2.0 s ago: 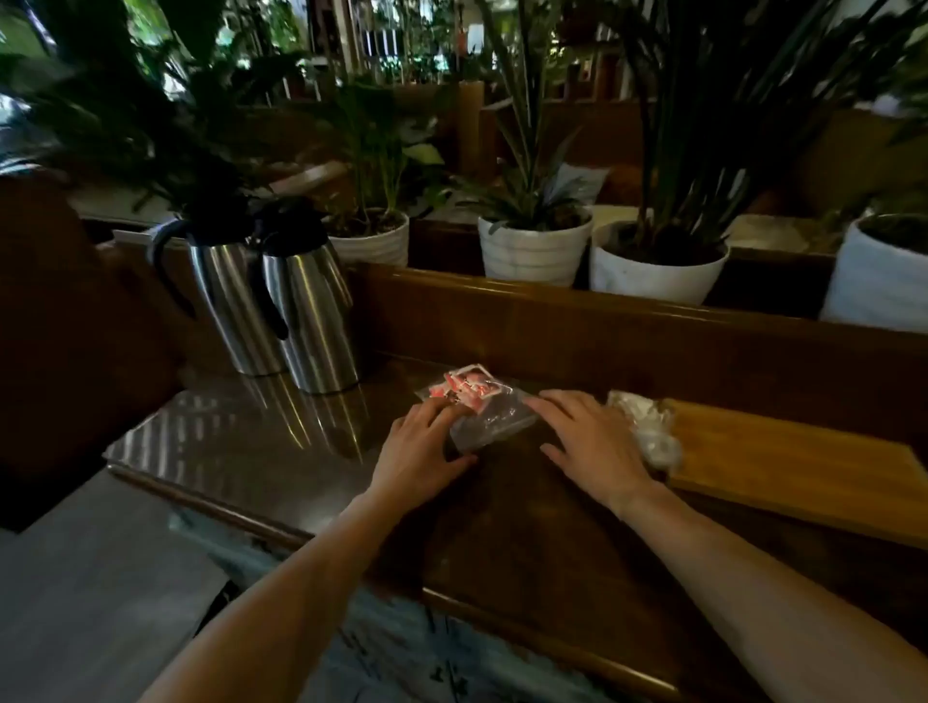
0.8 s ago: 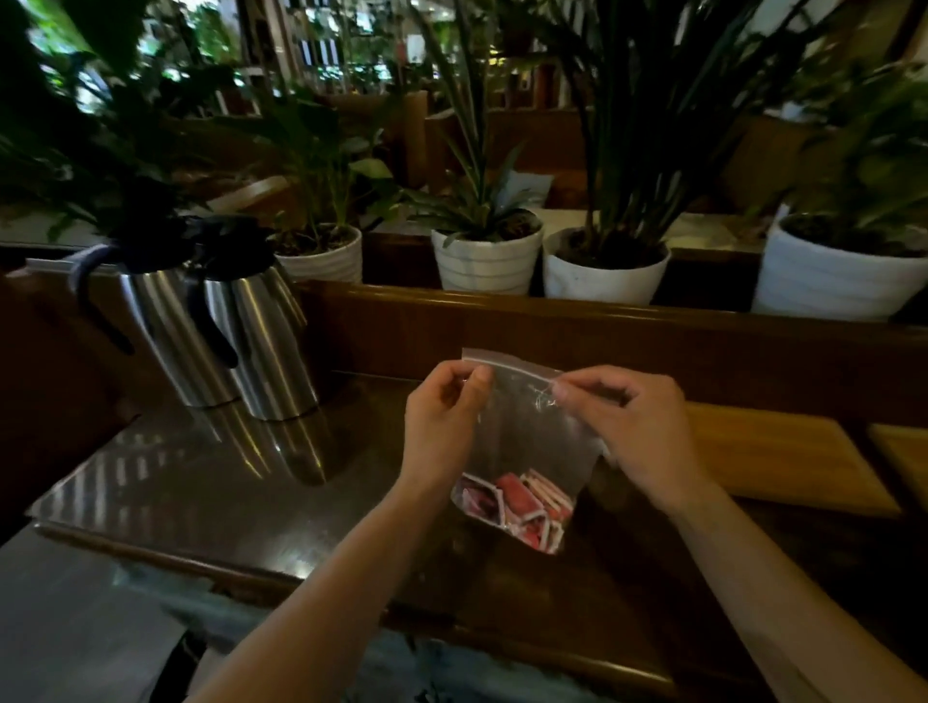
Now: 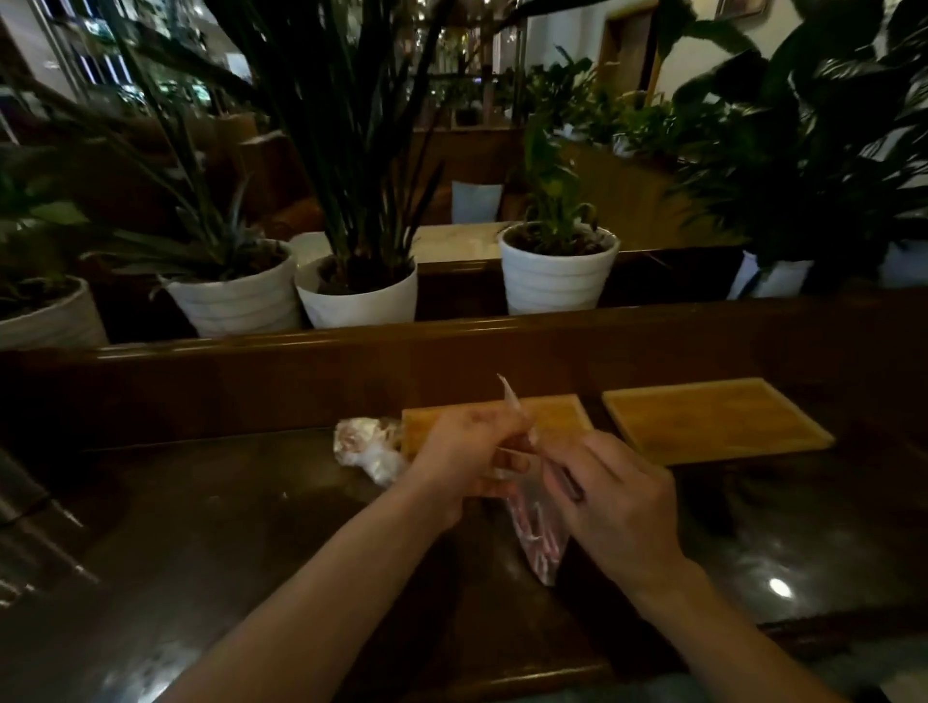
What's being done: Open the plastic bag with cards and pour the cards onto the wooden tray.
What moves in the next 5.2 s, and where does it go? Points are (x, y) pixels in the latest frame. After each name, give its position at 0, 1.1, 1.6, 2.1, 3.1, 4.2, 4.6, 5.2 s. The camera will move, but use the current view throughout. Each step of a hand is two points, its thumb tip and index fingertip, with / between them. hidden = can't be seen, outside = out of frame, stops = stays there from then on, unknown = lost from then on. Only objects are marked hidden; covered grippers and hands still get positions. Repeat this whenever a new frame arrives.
clear zip-lock bag: (536, 500) (585, 486) (567, 482) (550, 486) (551, 466) (439, 385) (462, 387) (456, 372)
bunch of small red cards: (539, 539) (565, 526) (557, 526) (549, 537) (555, 510) (420, 418) (422, 405) (439, 394)
left hand: (534, 411)/(539, 426) (585, 431)/(591, 433) (564, 426)/(566, 430) (542, 425)/(546, 435) (521, 390)/(527, 411) (374, 379)/(383, 380) (397, 351)/(408, 354) (421, 307)/(431, 310)
right hand: (539, 455)/(546, 442) (594, 415)/(578, 434) (562, 428)/(547, 432) (546, 428)/(559, 459) (508, 410)/(516, 400) (504, 374)/(489, 342) (528, 360)/(518, 365) (524, 400)/(519, 389)

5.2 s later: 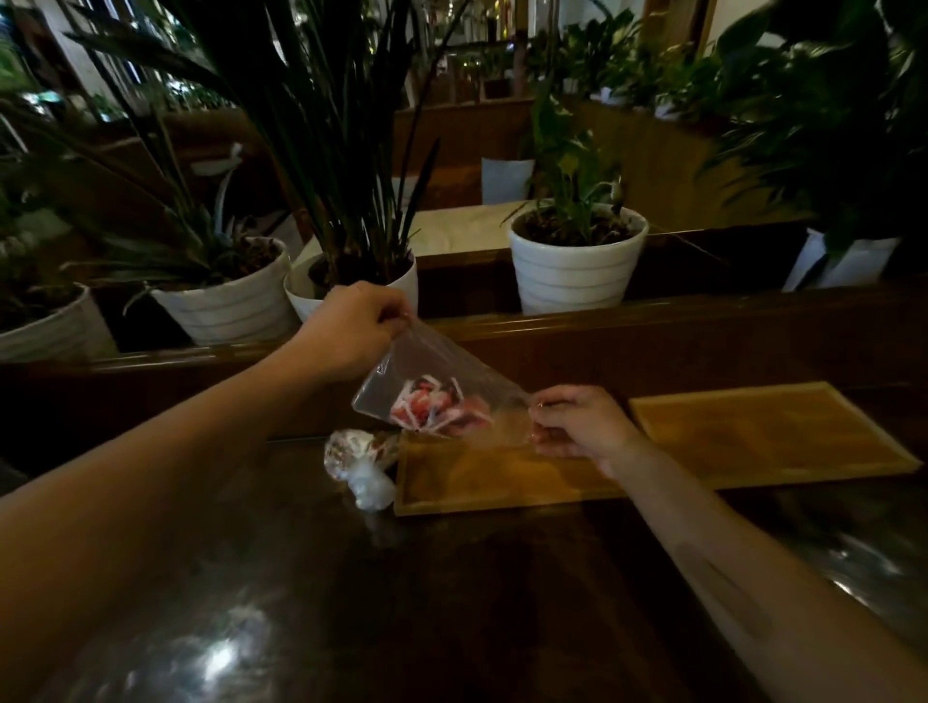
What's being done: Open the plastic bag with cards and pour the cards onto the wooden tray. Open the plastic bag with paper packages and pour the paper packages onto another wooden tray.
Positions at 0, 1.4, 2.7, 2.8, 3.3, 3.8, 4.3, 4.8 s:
clear zip-lock bag: (447, 388) (415, 406) outside outside outside stops
bunch of small red cards: (438, 406) (523, 456) stops
bunch of white and brown paper packets: (351, 454) (351, 454) (351, 454) (351, 454) (351, 454) (351, 454) (354, 442) (375, 502)
left hand: (405, 316)/(418, 318) (336, 327)/(351, 326) (803, 510)/(807, 531) (833, 509)/(829, 527) (835, 499)/(815, 518) (482, 516)/(488, 513) (344, 513)/(344, 435) (343, 467)/(336, 449)
right hand: (531, 415)/(525, 403) (520, 377)/(514, 376) outside outside outside (550, 484)/(535, 476) (349, 518)/(362, 433) (333, 459)/(346, 431)

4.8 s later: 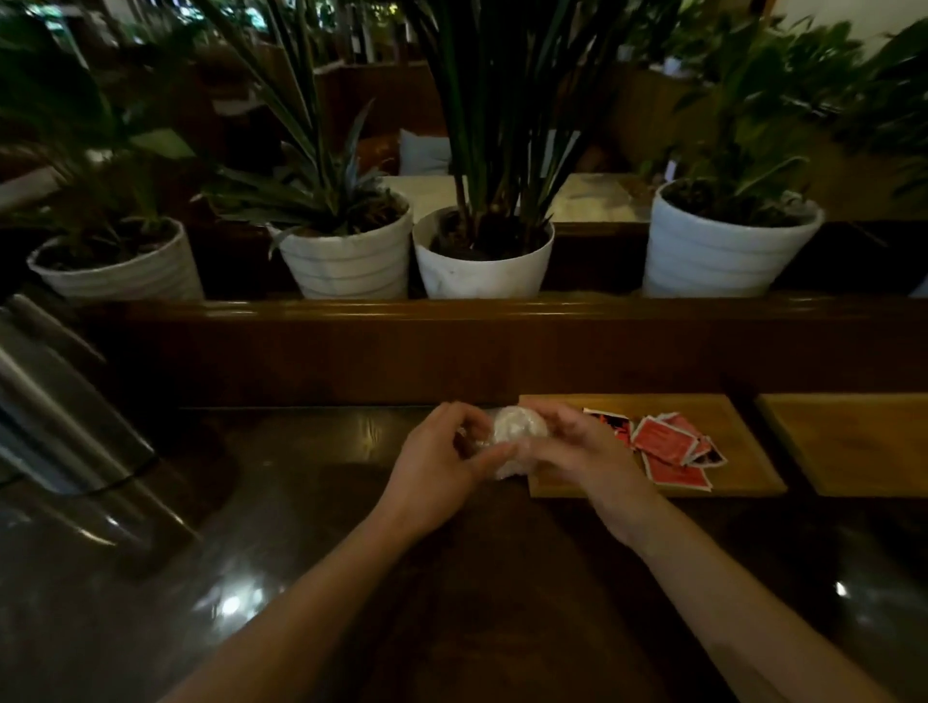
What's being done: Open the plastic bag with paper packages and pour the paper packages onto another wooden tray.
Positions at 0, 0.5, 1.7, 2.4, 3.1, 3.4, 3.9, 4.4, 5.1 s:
thin crinkled plastic bag: (515, 439) (611, 557) (831, 581) (777, 494) (888, 480) (914, 416) (882, 441) outside outside
bunch of white and brown paper packets: (529, 484) (597, 583) (829, 621) (753, 578) (886, 600) (871, 560) (858, 573) outside outside
left hand: (510, 445)/(497, 425) (623, 528)/(626, 515) (816, 513)/(817, 512) (763, 533)/(777, 526) outside/(894, 350) outside outside outside/(925, 371) (899, 320)/(902, 351)
right hand: (513, 437)/(512, 406) (632, 518)/(622, 486) (814, 510)/(816, 480) (831, 491)/(820, 495) (882, 436)/(901, 356) (827, 504)/(874, 414) (840, 518)/(823, 458) outside/(920, 391) outside

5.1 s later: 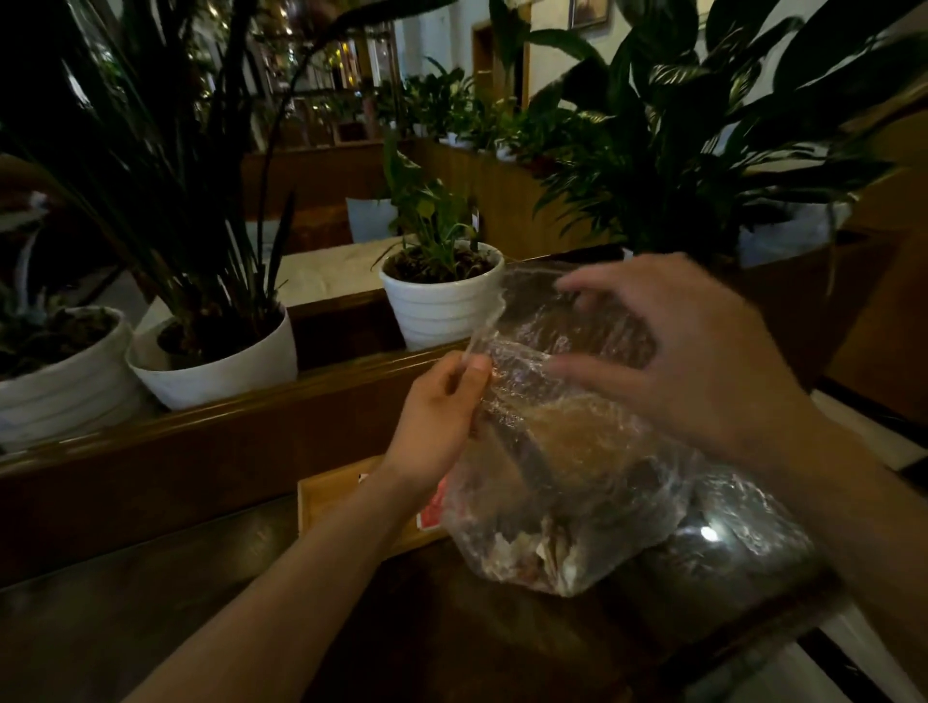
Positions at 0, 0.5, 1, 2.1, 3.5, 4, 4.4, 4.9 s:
thin crinkled plastic bag: (563, 442) (557, 459) (574, 497) (575, 414) (571, 374) (558, 367) (563, 369) (556, 350)
bunch of white and brown paper packets: (536, 557) (560, 577) (589, 616) (536, 516) (475, 401) (468, 378) (493, 392) (509, 389)
left hand: (484, 353)/(504, 374) (474, 369)/(513, 366) (552, 417)/(555, 365) (500, 428)/(496, 404) (483, 358)/(492, 358) (501, 323)/(505, 324) (513, 328)/(521, 329) (559, 266)/(546, 283)
right hand: (542, 363)/(559, 274) (582, 386)/(569, 398) (588, 390)/(583, 403) (619, 367)/(591, 319) (638, 355)/(636, 352) (625, 360)/(608, 351) (628, 333)/(612, 340) (620, 336)/(606, 344)

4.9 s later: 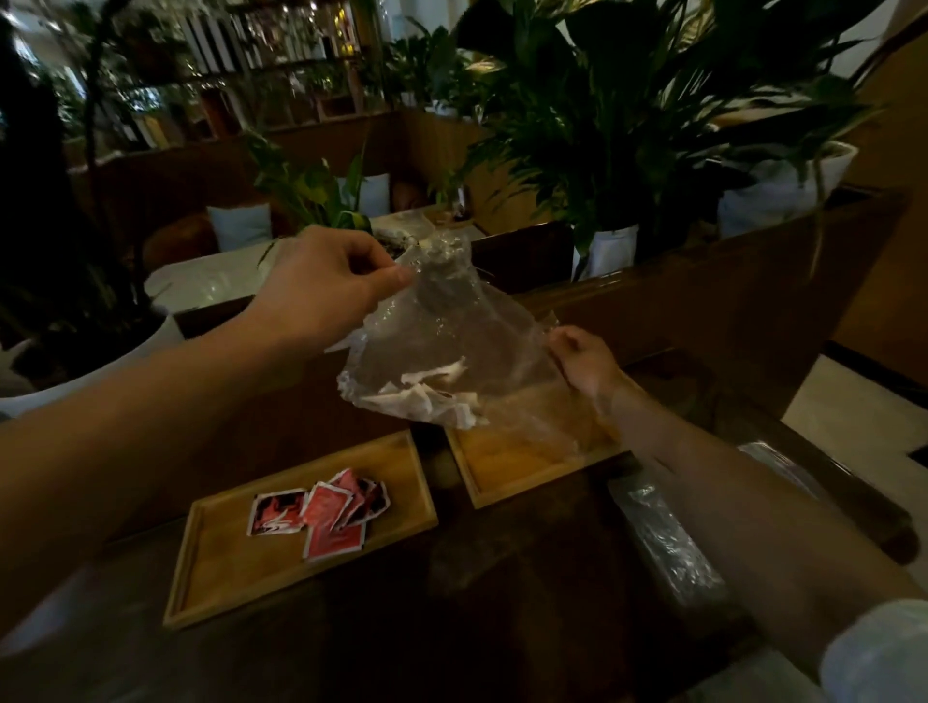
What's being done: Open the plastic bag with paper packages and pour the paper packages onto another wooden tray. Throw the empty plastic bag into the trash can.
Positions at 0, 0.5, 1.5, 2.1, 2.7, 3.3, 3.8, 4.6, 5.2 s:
clear zip-lock bag: (693, 525) (693, 525) (693, 525) (693, 525) (693, 525) (693, 525) (693, 525) (760, 516) outside
thin crinkled plastic bag: (457, 355) (473, 329) (491, 308) (500, 269) (472, 253) (526, 368) (645, 538) outside outside
bunch of white and brown paper packets: (423, 396) (474, 394) (524, 407) (540, 417) stops
left hand: (415, 264)/(401, 285) (431, 231)/(418, 248) (462, 167)/(460, 167) (499, 100)/(492, 97) (405, 61)/(399, 58) (339, 351)/(356, 348) (477, 569)/(498, 574) (795, 600)/(766, 514) outside
right hand: (551, 331)/(539, 339) (572, 311)/(570, 350) (589, 331)/(583, 365) (596, 335)/(586, 363) (582, 311)/(577, 342) (673, 401)/(704, 371) (657, 572)/(708, 523) outside outside

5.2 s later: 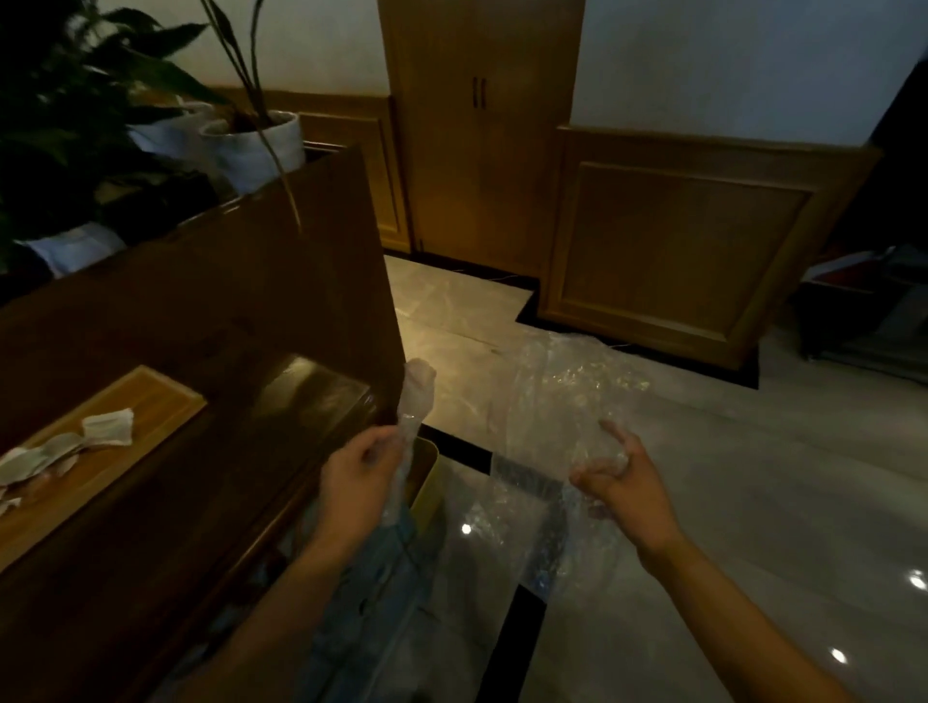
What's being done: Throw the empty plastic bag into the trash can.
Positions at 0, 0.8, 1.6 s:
clear zip-lock bag: (407, 432) (464, 320) (416, 331)
thin crinkled plastic bag: (558, 457) (557, 333) (471, 325)
left hand: (399, 438)/(405, 432) (470, 362)/(468, 359) (415, 371)/(413, 372)
right hand: (571, 475)/(597, 421) (565, 346)/(586, 317) (481, 319)/(474, 300)

